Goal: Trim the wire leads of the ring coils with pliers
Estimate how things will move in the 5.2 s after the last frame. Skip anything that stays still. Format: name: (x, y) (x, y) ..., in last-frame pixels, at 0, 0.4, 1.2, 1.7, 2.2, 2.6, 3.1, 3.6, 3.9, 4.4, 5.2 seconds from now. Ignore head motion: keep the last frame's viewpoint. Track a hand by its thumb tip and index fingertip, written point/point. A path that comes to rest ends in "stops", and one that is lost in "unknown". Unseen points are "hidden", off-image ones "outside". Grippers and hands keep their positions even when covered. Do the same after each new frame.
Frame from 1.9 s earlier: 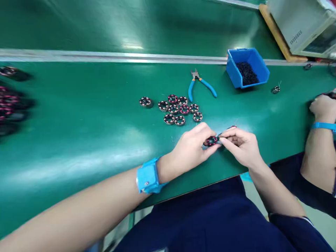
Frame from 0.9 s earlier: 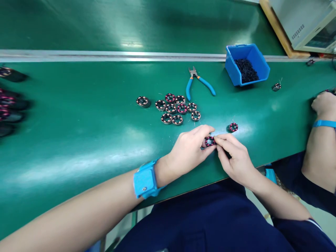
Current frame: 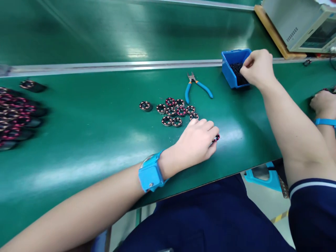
pink-wound ring coil: (216, 138) (212, 136) (212, 137) (212, 136) (212, 135) (212, 136) (209, 134) (200, 124) (195, 118) stops
copper-wound ring coil: (263, 88) (263, 88) (263, 88) (263, 88) (263, 88) (263, 88) (263, 88) (268, 89) (238, 120) (222, 139) (204, 146)
pink-wound ring coil: hidden hidden (275, 86) (275, 86) (275, 86) (275, 86) (275, 86) (255, 104) (242, 115) (224, 129) (224, 129)
left hand: (216, 141)/(214, 137) (214, 140)/(212, 135) (215, 140)/(211, 136) (215, 139)/(211, 136) (213, 139)/(212, 135) (214, 139)/(212, 136) (212, 135)/(210, 132) (209, 130)/(207, 119) (217, 142)/(219, 129) (219, 147)/(226, 143) (208, 155)/(212, 149)
right hand: (243, 67)/(246, 68) (221, 129)/(224, 124) (218, 127)/(221, 126) (218, 128)/(222, 126) (222, 132)/(218, 128) (219, 132)/(217, 134) (223, 133)/(218, 125) (259, 91)/(263, 85) (234, 126)/(238, 103) (235, 81)/(240, 77) (245, 78)/(245, 73)

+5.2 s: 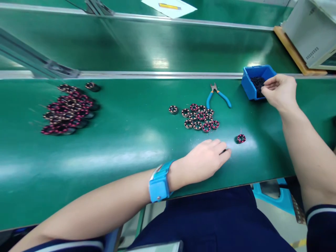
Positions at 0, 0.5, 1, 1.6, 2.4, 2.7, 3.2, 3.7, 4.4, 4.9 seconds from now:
copper-wound ring coil: (224, 150) (223, 153) (223, 154) (224, 153) (225, 155) (225, 155) (224, 161) stops
pink-wound ring coil: (240, 139) (240, 139) (240, 139) (240, 139) (240, 139) (240, 139) (240, 139) (233, 141) stops
left hand: (225, 159)/(228, 155) (224, 157)/(225, 153) (224, 157)/(227, 153) (224, 157)/(226, 154) (224, 158)/(228, 154) (224, 159)/(232, 150) (230, 158)/(239, 141) (237, 148)/(234, 136) (232, 144)/(232, 139) (232, 144)/(231, 139)
right hand: (264, 90)/(264, 86) (235, 150)/(238, 149) (233, 147)/(235, 146) (232, 151)/(233, 151) (234, 154)/(230, 154) (233, 154)/(228, 154) (251, 151)/(247, 145) (253, 146)/(249, 143) (240, 135)/(239, 133) (237, 138)/(237, 135)

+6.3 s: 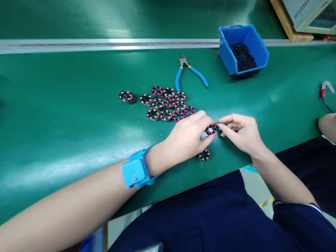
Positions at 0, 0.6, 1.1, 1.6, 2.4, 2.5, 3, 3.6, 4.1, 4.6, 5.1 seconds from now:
pink-wound ring coil: (211, 130) (211, 130) (213, 128) (202, 117) (192, 108) stops
copper-wound ring coil: hidden hidden hidden hidden (229, 127) (229, 127) (225, 129) (217, 131) stops
left hand: (213, 133)/(213, 127) (212, 134)/(212, 129) (212, 132)/(214, 120) (205, 122)/(201, 117) (225, 140)/(224, 111) (229, 143)/(225, 112) (224, 132)/(221, 127) (217, 134)/(216, 128) (218, 133)/(216, 128) (217, 132)/(215, 129) (214, 133)/(216, 124)
right hand: (218, 126)/(217, 123) (219, 126)/(216, 128) (219, 129)/(210, 125) (249, 90)/(258, 79) (248, 82)/(247, 69) (245, 67)/(242, 58) (239, 64)/(236, 60) (225, 130)/(227, 125) (224, 122)/(226, 119) (222, 125)/(223, 122) (226, 127)/(220, 128)

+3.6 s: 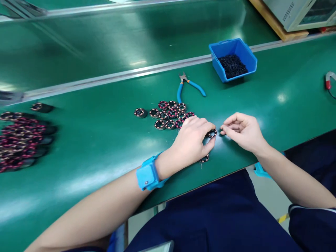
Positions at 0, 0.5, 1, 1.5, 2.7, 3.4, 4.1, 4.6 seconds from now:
blue-handled cutting pliers: (186, 84) (186, 84) (186, 84) (186, 84) (186, 84) (186, 84) (190, 85) (189, 91)
copper-wound ring coil: (204, 157) (204, 157) (204, 157) (204, 157) (195, 149) hidden hidden hidden
bunch of ring coils: (169, 115) (169, 115) (169, 115) (169, 115) (161, 117) (195, 110) (185, 111) (185, 111)
copper-wound ring coil: hidden hidden hidden hidden hidden hidden (182, 106) (126, 137)
left hand: (214, 137)/(215, 132) (216, 136)/(214, 131) (215, 135)/(213, 132) (212, 136)/(214, 128) (169, 148)/(141, 94) (204, 132)/(187, 88) (192, 110)/(192, 102) (159, 134)/(156, 127)
right hand: (222, 132)/(224, 128) (220, 125)/(223, 122) (219, 128)/(220, 125) (222, 129)/(218, 131) (182, 156)/(176, 123) (214, 121)/(214, 92) (193, 93)/(198, 79) unknown

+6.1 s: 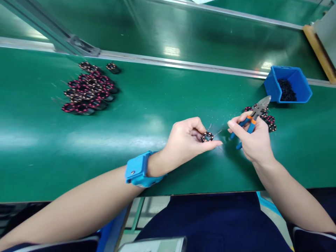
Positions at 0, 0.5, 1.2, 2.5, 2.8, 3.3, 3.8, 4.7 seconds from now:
blue-handled cutting pliers: (252, 120) (245, 122) (318, 125) (229, 125) (248, 119) (242, 123) (249, 122) (245, 144)
copper-wound ring coil: (207, 137) (210, 141) (170, 119) (150, 108) stops
copper-wound ring coil: hidden hidden (242, 131) (208, 133) stops
left hand: (222, 145)/(203, 138) (223, 150)/(206, 142) (185, 121)/(177, 110) (218, 139)/(205, 133) (222, 142)/(206, 134) (222, 144)/(206, 136) (223, 144)/(205, 135) (218, 143)/(218, 135)
right hand: (225, 125)/(236, 123) (221, 127)/(232, 125) (295, 118)/(303, 118) (213, 134)/(217, 124) (224, 124)/(231, 117) (222, 130)/(229, 121) (232, 125)/(237, 118) (242, 153)/(231, 147)

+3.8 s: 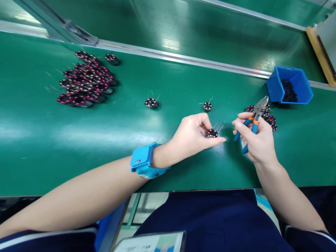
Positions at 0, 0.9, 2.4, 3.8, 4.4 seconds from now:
blue-handled cutting pliers: (254, 121) (248, 143) (239, 152) (239, 154) (239, 155)
copper-wound ring coil: (213, 133) (213, 131) (214, 140) (212, 146) (212, 146)
left hand: (225, 141)/(207, 132) (220, 141)/(221, 133) (222, 151)/(224, 142) (221, 160)/(223, 149) (221, 161)/(222, 150)
right hand: (235, 123)/(240, 117) (244, 151)/(233, 145) (234, 159)/(224, 158) (237, 164)/(225, 164) (237, 165)/(225, 164)

